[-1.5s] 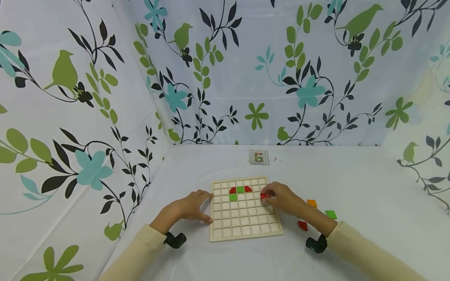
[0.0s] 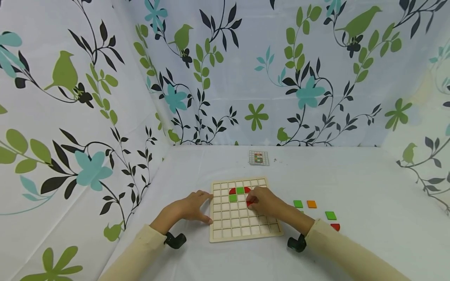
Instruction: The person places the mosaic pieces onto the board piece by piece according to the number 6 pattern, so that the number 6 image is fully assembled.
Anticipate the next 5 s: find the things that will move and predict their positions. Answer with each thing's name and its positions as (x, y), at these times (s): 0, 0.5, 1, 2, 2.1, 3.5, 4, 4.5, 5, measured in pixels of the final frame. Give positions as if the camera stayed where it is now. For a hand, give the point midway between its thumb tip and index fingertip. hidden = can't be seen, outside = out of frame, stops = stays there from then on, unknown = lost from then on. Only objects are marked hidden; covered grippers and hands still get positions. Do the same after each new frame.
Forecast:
orange square tile: (311, 204) (311, 204) (311, 204) (311, 204) (311, 204) (311, 204) (312, 205) (306, 198) (285, 193)
right hand: (245, 204) (244, 204) (244, 203) (286, 189) (290, 189) (308, 204) (308, 205) (301, 199) (282, 194)

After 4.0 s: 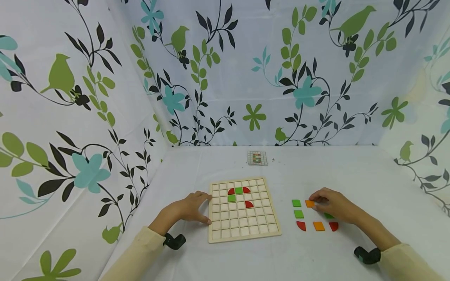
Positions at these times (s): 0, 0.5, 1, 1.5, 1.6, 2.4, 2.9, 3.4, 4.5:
orange square tile: (310, 204) (304, 198) (284, 193) (262, 197) (259, 198) (245, 204) (244, 204) stops
right hand: (306, 204) (299, 198) (280, 194) (259, 197) (256, 198) (241, 203) (240, 205) (238, 205) (239, 198)

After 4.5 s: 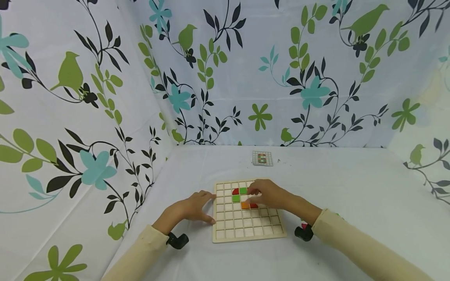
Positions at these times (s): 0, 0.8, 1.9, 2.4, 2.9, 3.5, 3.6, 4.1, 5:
green square tile: (302, 205) (302, 205) (302, 205) (301, 204) (290, 198) (265, 194) (260, 194) (243, 200) (238, 205)
right hand: (244, 198) (285, 193) (297, 205) (296, 205) (285, 198) (261, 194) (256, 194) (239, 201) (235, 207)

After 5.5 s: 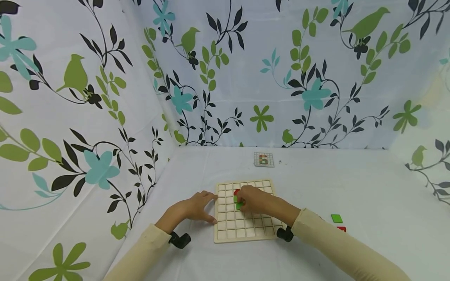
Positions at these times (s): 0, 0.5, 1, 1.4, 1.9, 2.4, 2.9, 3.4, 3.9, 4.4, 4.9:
right hand: (235, 207) (233, 208) (234, 209) (233, 211) (241, 202) (282, 195) (321, 202) (329, 213) (329, 216) stops

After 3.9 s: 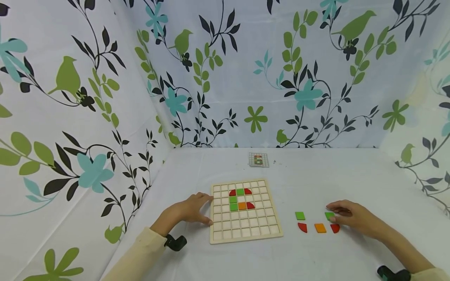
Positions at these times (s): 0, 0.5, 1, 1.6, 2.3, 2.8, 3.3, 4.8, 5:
green square tile: (330, 215) (330, 215) (328, 213) (310, 205) (279, 206) (263, 210) (257, 213) (251, 214) (251, 214)
right hand: (323, 213) (324, 216) (322, 215) (305, 207) (274, 207) (258, 210) (252, 214) (246, 215) (246, 215)

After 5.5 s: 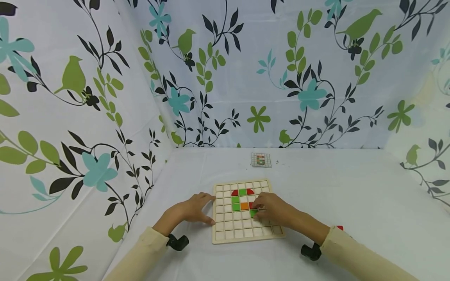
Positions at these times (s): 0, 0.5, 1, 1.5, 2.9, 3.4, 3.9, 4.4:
red quarter-circle tile: (340, 227) (340, 227) (340, 227) (340, 227) (339, 229) (339, 228) (334, 219) (314, 211)
right hand: (249, 213) (267, 203) (300, 199) (325, 213) (332, 229) (332, 229) (328, 221) (308, 214)

